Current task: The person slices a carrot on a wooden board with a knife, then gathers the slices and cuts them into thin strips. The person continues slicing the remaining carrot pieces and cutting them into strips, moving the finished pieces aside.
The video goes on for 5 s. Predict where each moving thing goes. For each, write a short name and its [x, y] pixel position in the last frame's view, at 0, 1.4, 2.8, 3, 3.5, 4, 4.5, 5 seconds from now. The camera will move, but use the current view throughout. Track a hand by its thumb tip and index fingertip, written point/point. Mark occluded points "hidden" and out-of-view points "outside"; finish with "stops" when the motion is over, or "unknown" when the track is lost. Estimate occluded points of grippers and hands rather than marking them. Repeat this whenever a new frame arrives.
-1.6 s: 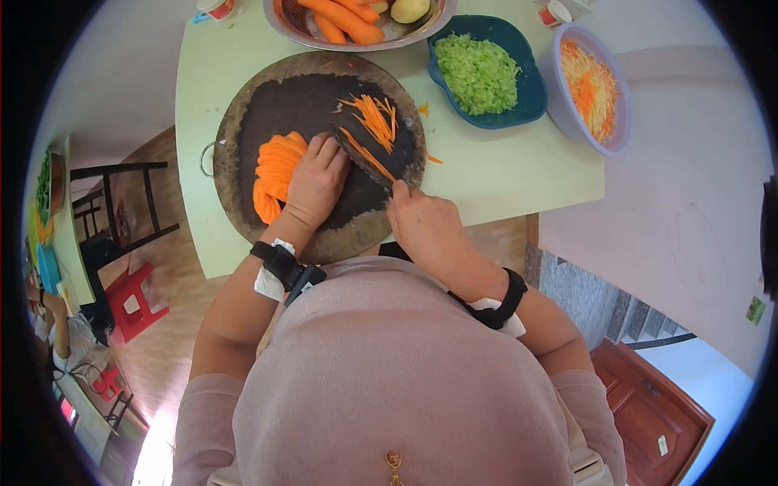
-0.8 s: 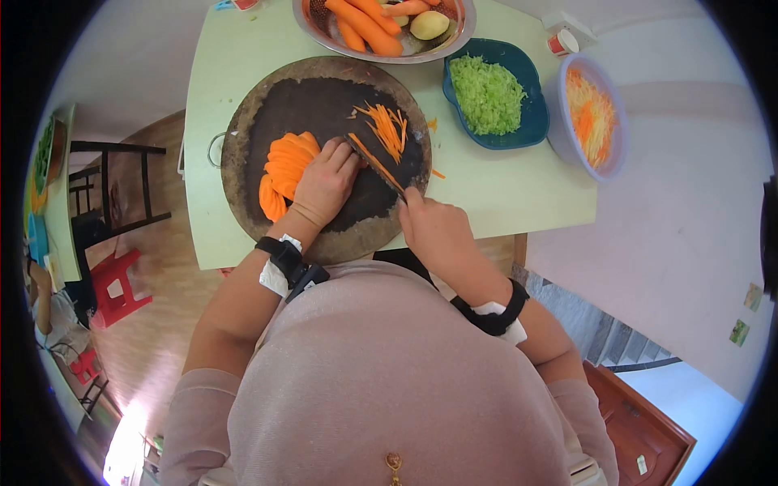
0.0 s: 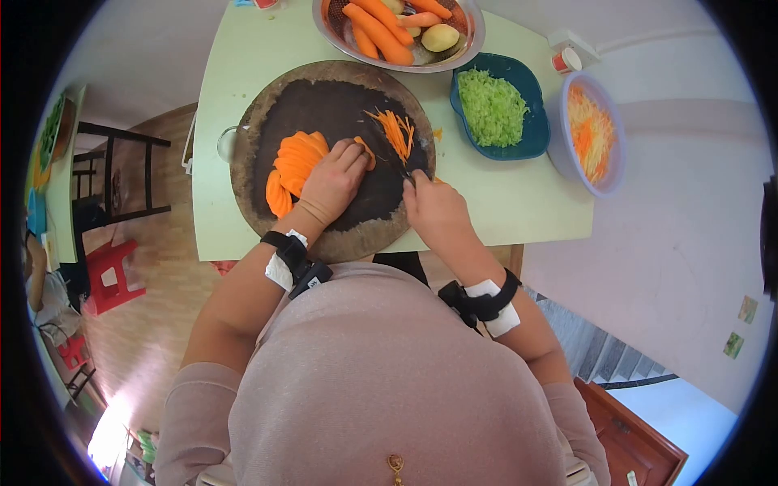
dark ribbed cleaver: [391, 148] [379, 166] [385, 138] [382, 151] [376, 156] [382, 147] [381, 161] [382, 143]
right hand: [408, 186]/[416, 187] [403, 207]/[411, 207] [400, 172]/[405, 178] [404, 189]/[413, 193] [393, 191]/[405, 192] [400, 186]/[407, 190] [401, 198]/[411, 200] [396, 177]/[402, 183]

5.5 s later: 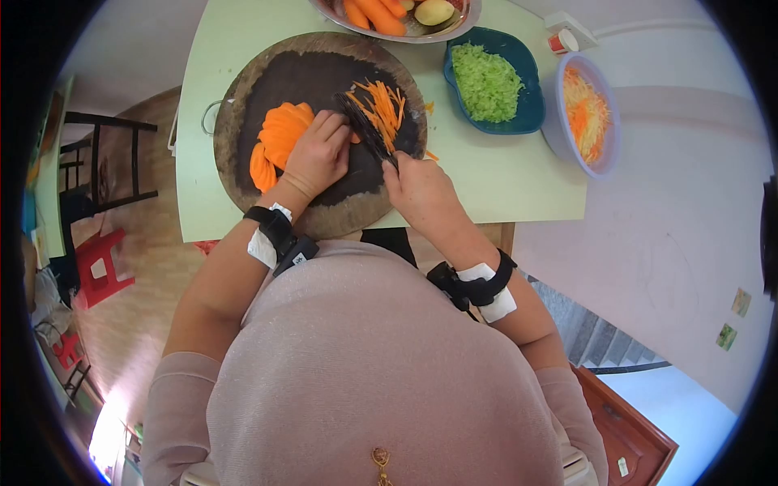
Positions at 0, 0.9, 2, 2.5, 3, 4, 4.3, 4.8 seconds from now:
dark ribbed cleaver: [366, 129] [357, 109] [357, 127] [362, 125] [366, 107] [367, 111] [363, 125] [361, 126]
left hand: [343, 143]/[350, 131] [338, 144]/[345, 134] [328, 155]/[352, 135] [329, 153]/[351, 133] [334, 149]/[352, 134] [339, 144]/[353, 135] [336, 145]/[349, 136] [332, 148]/[348, 135]
right hand: [387, 166]/[398, 173] [376, 144]/[384, 156] [370, 160]/[376, 162] [377, 165]/[387, 173] [380, 142]/[387, 153] [378, 148]/[383, 165] [376, 161]/[387, 171] [370, 165]/[379, 175]

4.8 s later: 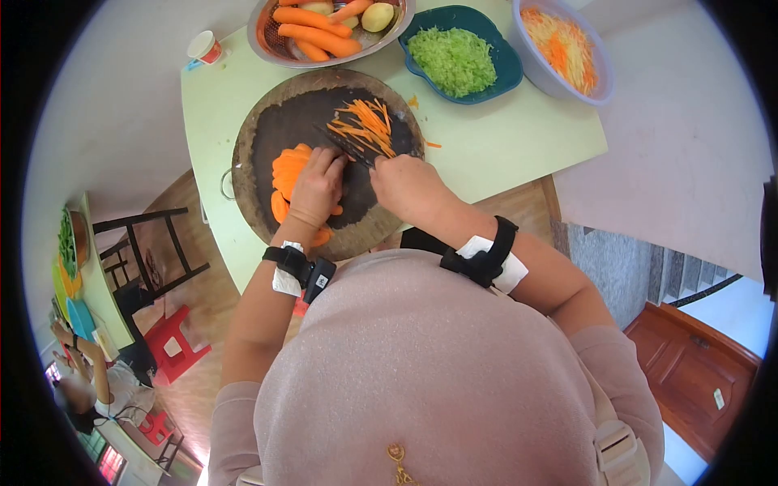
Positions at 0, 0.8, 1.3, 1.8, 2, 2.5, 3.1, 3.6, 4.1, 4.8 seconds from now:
dark ribbed cleaver: [350, 145] [352, 146] [346, 138] [356, 161] [361, 143] [359, 145] [355, 148] [358, 148] [357, 146] [354, 155]
small carrot scrap: hidden hidden hidden [268, 246] [268, 246] [268, 264] [278, 276] hidden hidden hidden
left hand: [336, 172]/[345, 157] [339, 169]/[346, 157] [341, 167]/[345, 159] [284, 149]/[282, 143] [249, 146]/[250, 139] [284, 245]/[278, 236] [284, 253]/[280, 246] [296, 241]/[288, 232] [331, 210]/[325, 202] [303, 253]/[298, 252]
right hand: [371, 175]/[384, 180] [377, 174]/[391, 180] [371, 158]/[384, 173] [375, 178]/[395, 191] [379, 164]/[397, 176] [378, 164]/[396, 175] [378, 160]/[401, 169] [382, 156]/[403, 164] [382, 157]/[397, 163] [376, 163]/[397, 165]

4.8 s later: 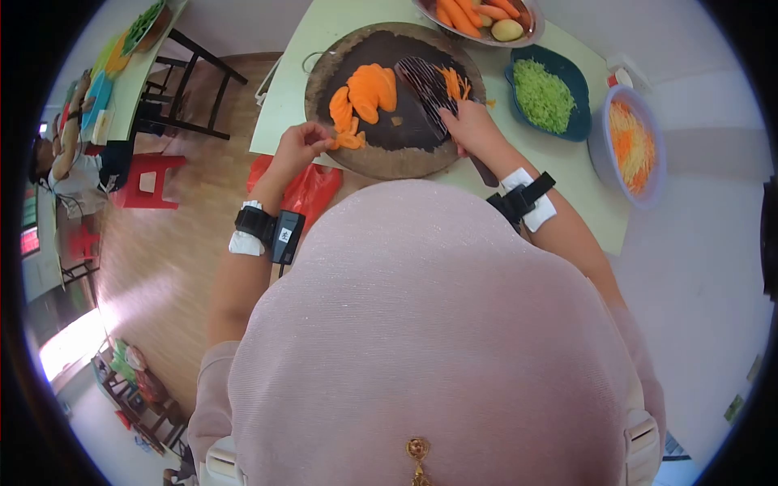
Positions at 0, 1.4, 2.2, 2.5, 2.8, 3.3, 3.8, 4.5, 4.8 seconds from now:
dark ribbed cleaver: [428, 96] [427, 93] [435, 86] [442, 91] [439, 90] [451, 89] stops
small stack of carrot slices: [349, 141] [353, 143] [344, 126] [344, 112] [361, 109] [423, 100] stops
left hand: [331, 143]/[328, 140] [348, 148]/[345, 139] [345, 125]/[349, 117] [344, 110]/[352, 101] [363, 113]/[366, 99] [424, 103]/[428, 92] [421, 109]/[428, 90] [421, 102]/[432, 90] [423, 102]/[423, 92]
right hand: [440, 112]/[453, 127] [440, 110]/[454, 127] [448, 110]/[456, 121] [453, 109]/[461, 125] [450, 111]/[458, 127] [457, 111]/[464, 124] stops

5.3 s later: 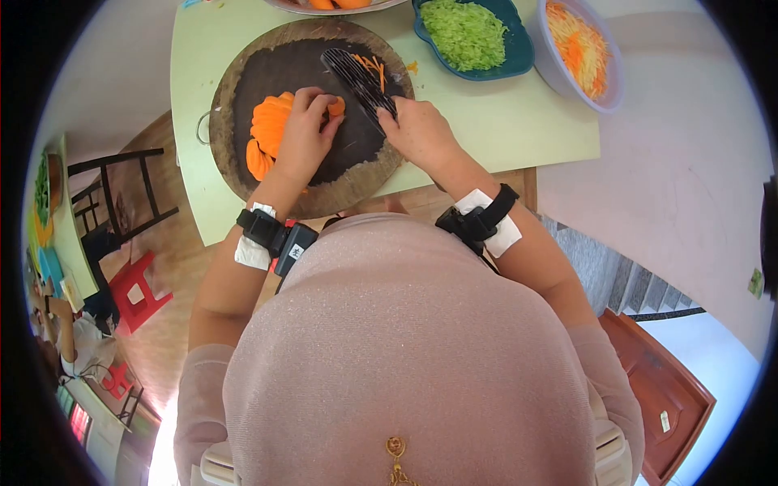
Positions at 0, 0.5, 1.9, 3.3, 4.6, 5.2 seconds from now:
left hand: [340, 117]/[335, 105] [343, 119]/[336, 110] [295, 126]/[289, 115] [265, 189]/[262, 179] [343, 131]/[349, 115] [341, 127]/[349, 110]
right hand: [381, 112]/[392, 119] [372, 123]/[383, 123] [382, 109]/[395, 115] [372, 123]/[383, 105] [385, 121]/[397, 116] [389, 123]/[400, 122]

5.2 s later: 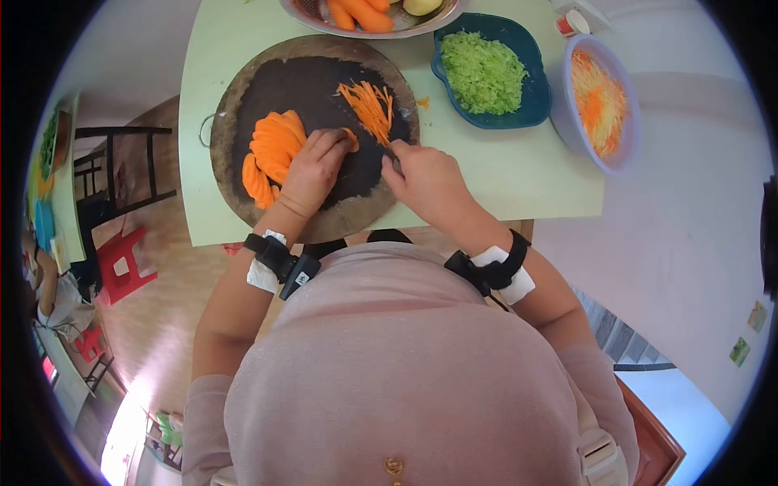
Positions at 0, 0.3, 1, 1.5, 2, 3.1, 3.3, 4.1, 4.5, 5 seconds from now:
dark ribbed cleaver: [370, 129] [362, 147] [348, 135] [366, 150] [362, 135] [361, 142] [359, 142] [356, 135] [361, 132] [364, 139]
right hand: [389, 162]/[400, 162] [401, 192]/[411, 186] [385, 180]/[393, 175] [401, 189]/[410, 185] [397, 171]/[407, 171] [403, 183]/[413, 182] [393, 177]/[402, 174] [387, 170]/[397, 166] [397, 171]/[410, 172] [403, 178]/[415, 178]

